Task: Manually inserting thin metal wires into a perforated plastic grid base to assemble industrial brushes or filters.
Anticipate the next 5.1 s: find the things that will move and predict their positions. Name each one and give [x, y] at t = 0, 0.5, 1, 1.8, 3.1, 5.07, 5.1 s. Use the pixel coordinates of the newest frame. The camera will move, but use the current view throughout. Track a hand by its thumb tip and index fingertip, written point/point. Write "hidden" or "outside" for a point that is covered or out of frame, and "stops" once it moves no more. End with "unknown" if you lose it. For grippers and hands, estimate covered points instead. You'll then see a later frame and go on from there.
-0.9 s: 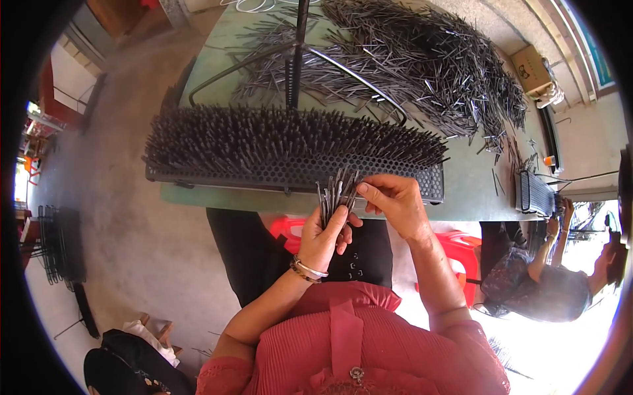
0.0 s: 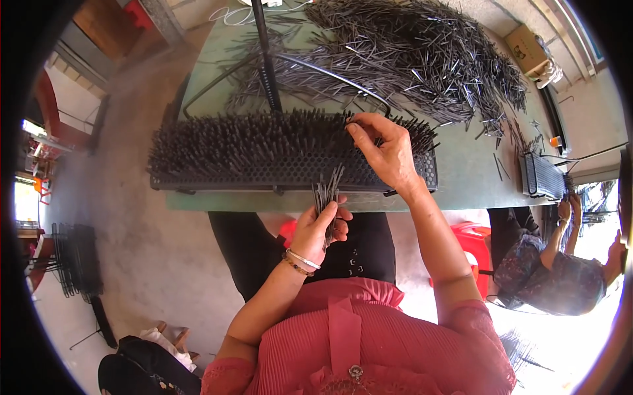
bundle of thin dark wires: [326, 199] [327, 201] [328, 202] [328, 201] [326, 202] [339, 199] [339, 199]
thin dark wire: [348, 120] [351, 120] [344, 130] [340, 139] hidden hidden hidden
left hand: [332, 203]/[344, 200] [330, 201]/[345, 200] [332, 203]/[348, 204] [334, 204]/[348, 205] [335, 205]/[345, 202] [347, 207]/[358, 207] [346, 206]/[358, 208]
right hand: [354, 130]/[355, 122] [355, 129]/[357, 123] [349, 135]/[352, 128] [344, 142]/[348, 138] [340, 144]/[343, 138] [367, 162]/[362, 161] [371, 157]/[364, 154]

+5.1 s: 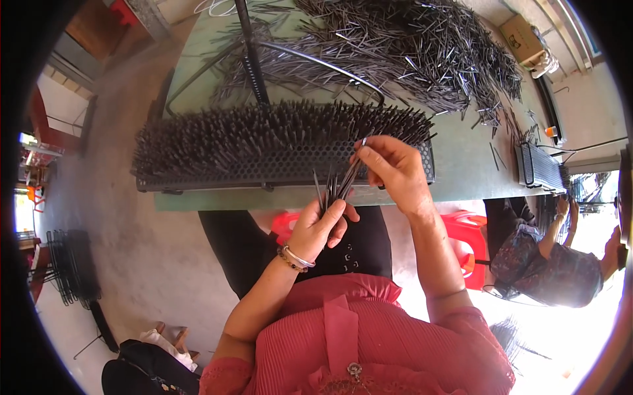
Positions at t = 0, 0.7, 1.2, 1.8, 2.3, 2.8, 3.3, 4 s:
bundle of thin dark wires: [332, 195] [325, 200] [324, 200] [323, 198] [325, 197] [338, 199] [335, 200] [350, 194]
thin dark wire: [357, 158] [352, 185] [361, 119] [357, 125] hidden hidden hidden hidden
thin dark wire: hidden hidden hidden hidden hidden [358, 177] [361, 115] hidden
left hand: [340, 202]/[352, 203] [339, 201]/[344, 200] [335, 199]/[344, 192] [335, 199]/[344, 194] [336, 198]/[344, 195] [351, 201]/[360, 195] [344, 196]/[356, 196] [357, 197]/[369, 199]
right hand: [365, 149]/[358, 146] [358, 170]/[356, 163] [369, 119]/[369, 111] [365, 126]/[366, 115] [354, 135]/[353, 123] [362, 162]/[358, 157] [367, 126]/[369, 111] [372, 163]/[366, 161]

